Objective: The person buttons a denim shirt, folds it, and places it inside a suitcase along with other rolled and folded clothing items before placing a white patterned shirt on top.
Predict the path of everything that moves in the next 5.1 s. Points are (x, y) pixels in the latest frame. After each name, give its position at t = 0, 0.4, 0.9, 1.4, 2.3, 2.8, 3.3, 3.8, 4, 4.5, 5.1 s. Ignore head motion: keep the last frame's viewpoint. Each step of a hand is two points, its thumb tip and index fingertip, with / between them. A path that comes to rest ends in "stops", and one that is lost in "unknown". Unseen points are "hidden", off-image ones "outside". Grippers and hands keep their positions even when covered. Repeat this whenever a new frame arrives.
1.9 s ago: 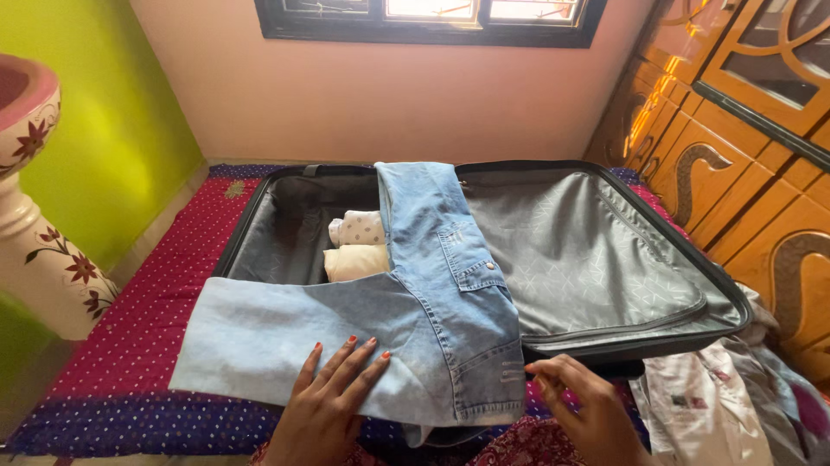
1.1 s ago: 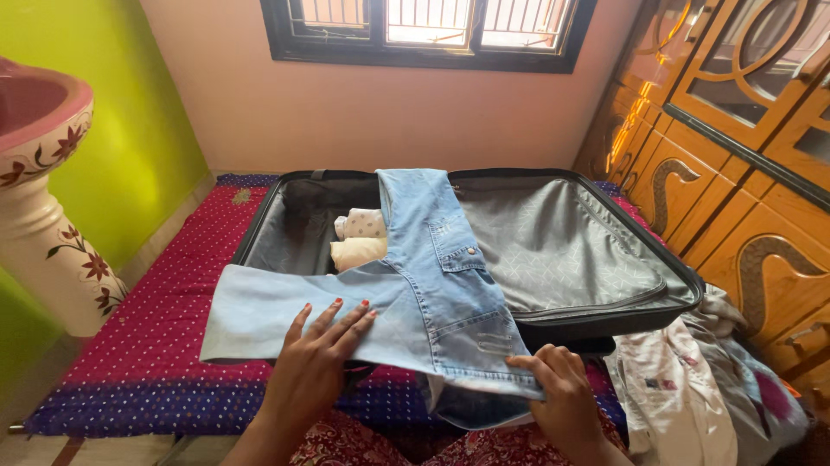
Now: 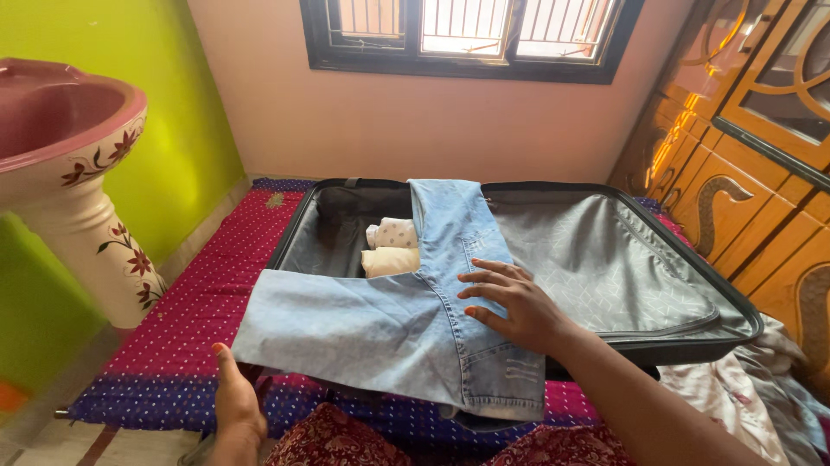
light blue denim shirt: (444, 300) (439, 293) (445, 265) (454, 290) (450, 311) (448, 313) (448, 286) (461, 287) (463, 292) (466, 287) (477, 286)
left hand: (213, 345)/(239, 363) (202, 311)/(220, 299) (195, 212)/(208, 201) (470, 118)/(434, 132) (426, 183)/(418, 182) (421, 179)/(412, 177) (399, 207)/(391, 203) (420, 266)/(404, 254) (412, 265)/(408, 259) (416, 262)/(408, 247) (434, 265)/(433, 246)
right hand: (467, 315)/(461, 301) (444, 349)/(424, 321) (458, 332)/(437, 319) (482, 330)/(464, 331) (473, 375)/(461, 373) (479, 374)/(466, 374) (485, 338)/(465, 322) (490, 309)/(474, 299) (499, 292)/(483, 275) (490, 275)/(481, 262) (526, 272)/(517, 271)

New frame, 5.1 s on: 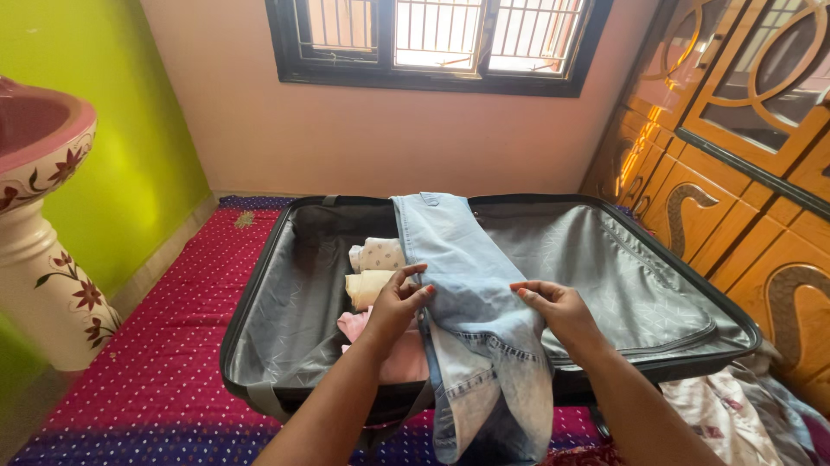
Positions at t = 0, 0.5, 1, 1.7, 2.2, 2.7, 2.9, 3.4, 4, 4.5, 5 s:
light blue denim shirt: (473, 308) (475, 313) (479, 316) (480, 328) (471, 328) (475, 338) (480, 340) (482, 341) (493, 352) (493, 350) (490, 345)
left hand: (430, 290)/(427, 269) (430, 304)/(435, 299) (457, 370)/(455, 367) (479, 376)/(484, 358) (422, 438)/(413, 428) (451, 449)/(432, 418) outside/(445, 442) outside/(452, 461) outside outside outside
right hand: (525, 293)/(514, 291) (536, 335)/(524, 326) (575, 386)/(569, 362) (533, 410)/(526, 418) (562, 416)/(552, 419) (536, 435)/(543, 418) (546, 447)/(553, 407) outside/(552, 448) outside/(587, 464) outside/(568, 461) (598, 460)/(593, 416)

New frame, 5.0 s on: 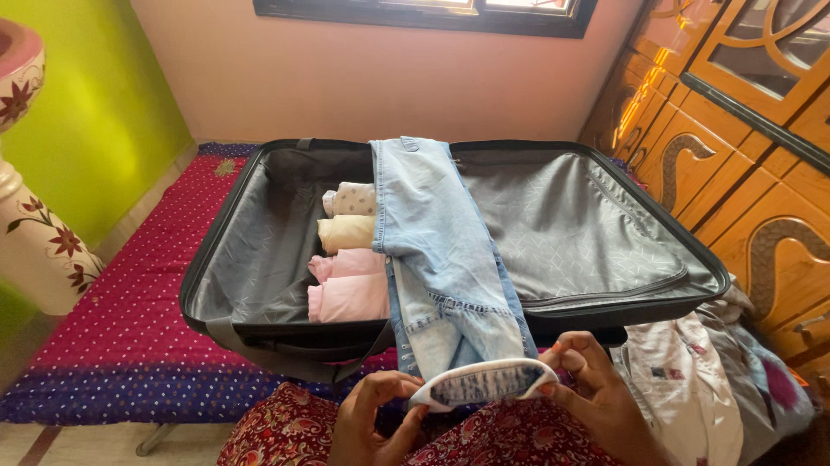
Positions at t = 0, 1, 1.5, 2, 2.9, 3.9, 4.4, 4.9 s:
light blue denim shirt: (451, 274) (448, 272) (449, 273) (446, 274) (445, 271) (440, 265) stops
left hand: (423, 408)/(407, 389) (418, 404)/(429, 365) (420, 401)/(420, 368) (418, 379)/(407, 354) (414, 397)/(418, 346) (404, 365)/(407, 332) (405, 354)/(398, 328) (410, 353)/(399, 330)
right hand: (551, 384)/(552, 346) (517, 392)/(514, 362) (530, 393)/(522, 355) (523, 366)/(532, 340) (506, 390)/(504, 344) (503, 368)/(499, 329) (504, 355)/(508, 320) (504, 345)/(499, 326)

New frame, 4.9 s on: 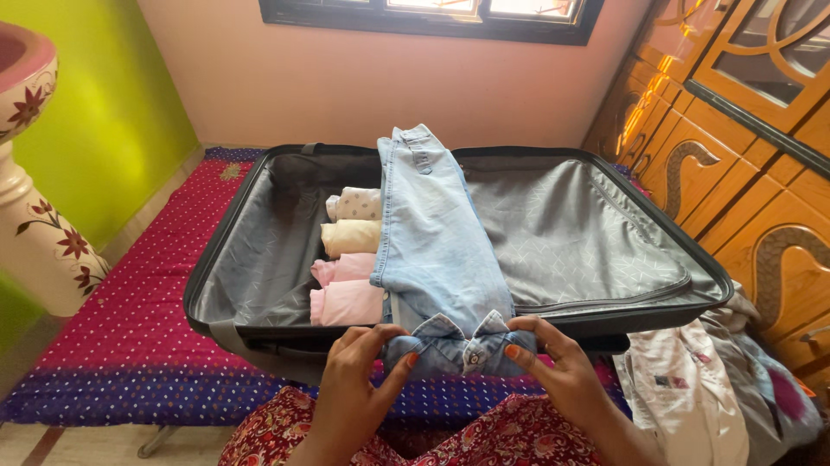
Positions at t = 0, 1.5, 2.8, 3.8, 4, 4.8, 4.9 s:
light blue denim shirt: (444, 265) (444, 258) (443, 249) (440, 244) stops
left hand: (414, 358)/(402, 334) (417, 372)/(431, 327) (413, 307)/(406, 303) (414, 274)/(392, 298) (411, 274)/(397, 257) (423, 309)/(422, 281) (421, 303)/(419, 279)
right hand: (508, 351)/(503, 331) (509, 357)/(493, 328) (501, 307)/(498, 288) (487, 265)/(482, 283) (481, 263)/(481, 285) (488, 280)/(475, 271) (481, 294)/(475, 269)

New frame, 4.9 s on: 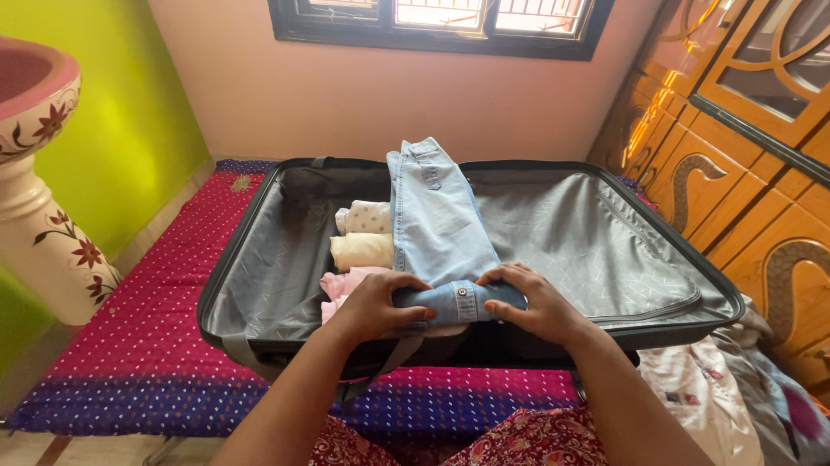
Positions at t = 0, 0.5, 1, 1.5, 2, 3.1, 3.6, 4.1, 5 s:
left hand: (429, 317)/(426, 293) (424, 309)/(412, 264) (408, 303)/(404, 266) (410, 290)/(401, 258) (414, 286)/(396, 274) (417, 324)/(411, 266) (417, 307)/(407, 259) (407, 311)/(393, 263) (417, 292)/(398, 275)
right hand: (488, 308)/(482, 283) (484, 296)/(483, 272) (497, 303)/(490, 262) (502, 281)/(499, 259) (503, 272)/(496, 259) (490, 287)/(487, 267) (490, 317)/(491, 253) (492, 301)/(492, 257) (506, 274)/(497, 274)

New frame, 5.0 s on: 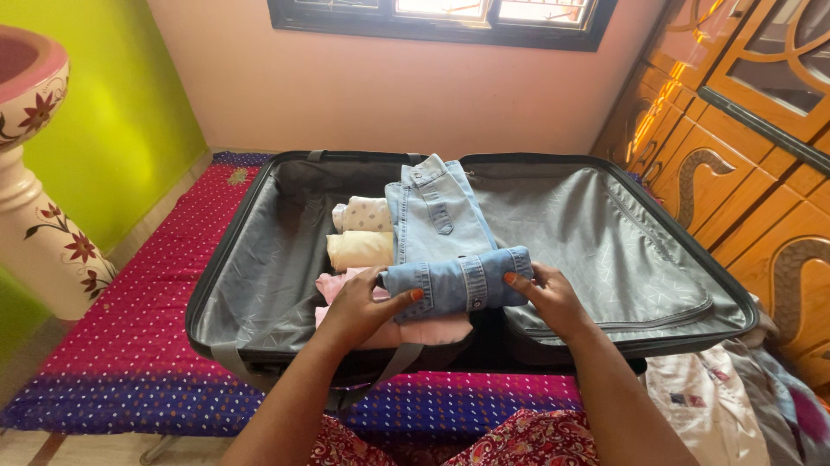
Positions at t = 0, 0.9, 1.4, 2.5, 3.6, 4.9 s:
light blue denim shirt: (447, 255) (444, 263) (443, 261) (430, 192) (461, 189) (463, 188)
left hand: (418, 297)/(399, 278) (417, 295)/(404, 292) (413, 286)/(393, 286) (383, 183)/(378, 158) (437, 138)/(420, 107) (432, 116)/(411, 116)
right hand: (511, 277)/(501, 276) (502, 271)/(513, 230) (432, 301)/(443, 258) (452, 144)/(429, 167) (474, 146)/(458, 166) (534, 131)/(518, 114)

